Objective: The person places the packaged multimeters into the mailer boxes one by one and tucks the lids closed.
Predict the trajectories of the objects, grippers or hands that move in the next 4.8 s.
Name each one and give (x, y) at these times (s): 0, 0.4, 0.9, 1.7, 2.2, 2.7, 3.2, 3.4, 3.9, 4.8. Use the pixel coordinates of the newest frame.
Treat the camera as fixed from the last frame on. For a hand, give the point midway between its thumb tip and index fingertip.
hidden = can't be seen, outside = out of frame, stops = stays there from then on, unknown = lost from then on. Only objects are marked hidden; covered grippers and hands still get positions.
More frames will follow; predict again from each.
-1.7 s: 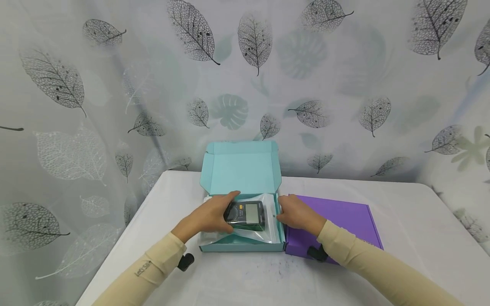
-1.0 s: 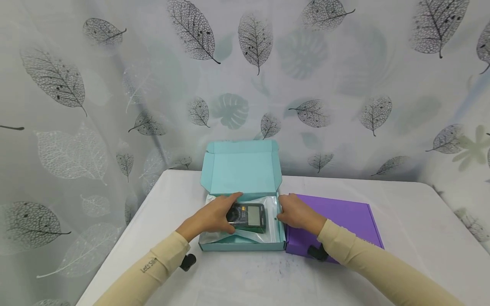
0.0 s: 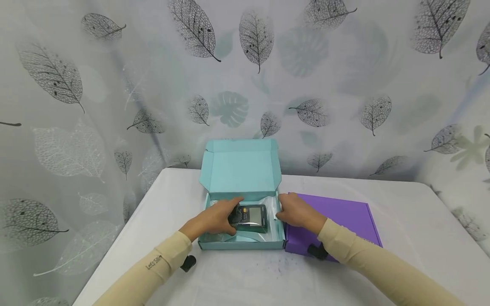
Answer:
left hand: (242, 215) (241, 212) (213, 173) (202, 174) (205, 174) (203, 174) (204, 178) (204, 180) (203, 182) (206, 188)
right hand: (282, 213) (280, 202) (285, 178) (276, 176) (278, 174) (280, 176) stops

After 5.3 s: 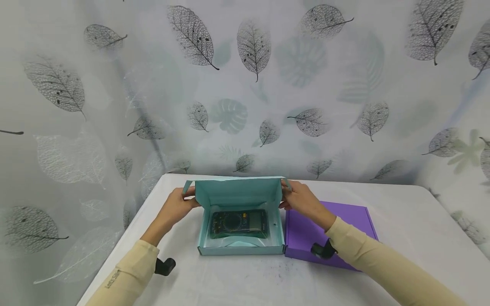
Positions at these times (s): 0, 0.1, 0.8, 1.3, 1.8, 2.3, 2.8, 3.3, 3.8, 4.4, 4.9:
teal mailer box: (240, 215) (240, 215) (240, 218) (240, 220) (239, 221) (239, 222) (240, 225) (240, 226) stops
left hand: (206, 196) (207, 196) (206, 197) (203, 198) (201, 197) (192, 192) (194, 204) (193, 219) (194, 230) (193, 242) (196, 247)
right hand: (278, 187) (278, 187) (278, 190) (277, 192) (283, 193) (285, 193) (286, 203) (285, 216) (286, 231) (287, 244) (284, 251)

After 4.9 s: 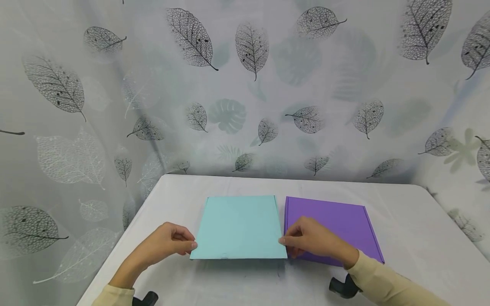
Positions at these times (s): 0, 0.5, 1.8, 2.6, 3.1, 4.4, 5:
left hand: (197, 245) (199, 248) (202, 251) (205, 249) (210, 241) stops
right hand: (285, 247) (283, 248) (284, 252) (278, 243) (274, 243) (272, 237) (274, 236)

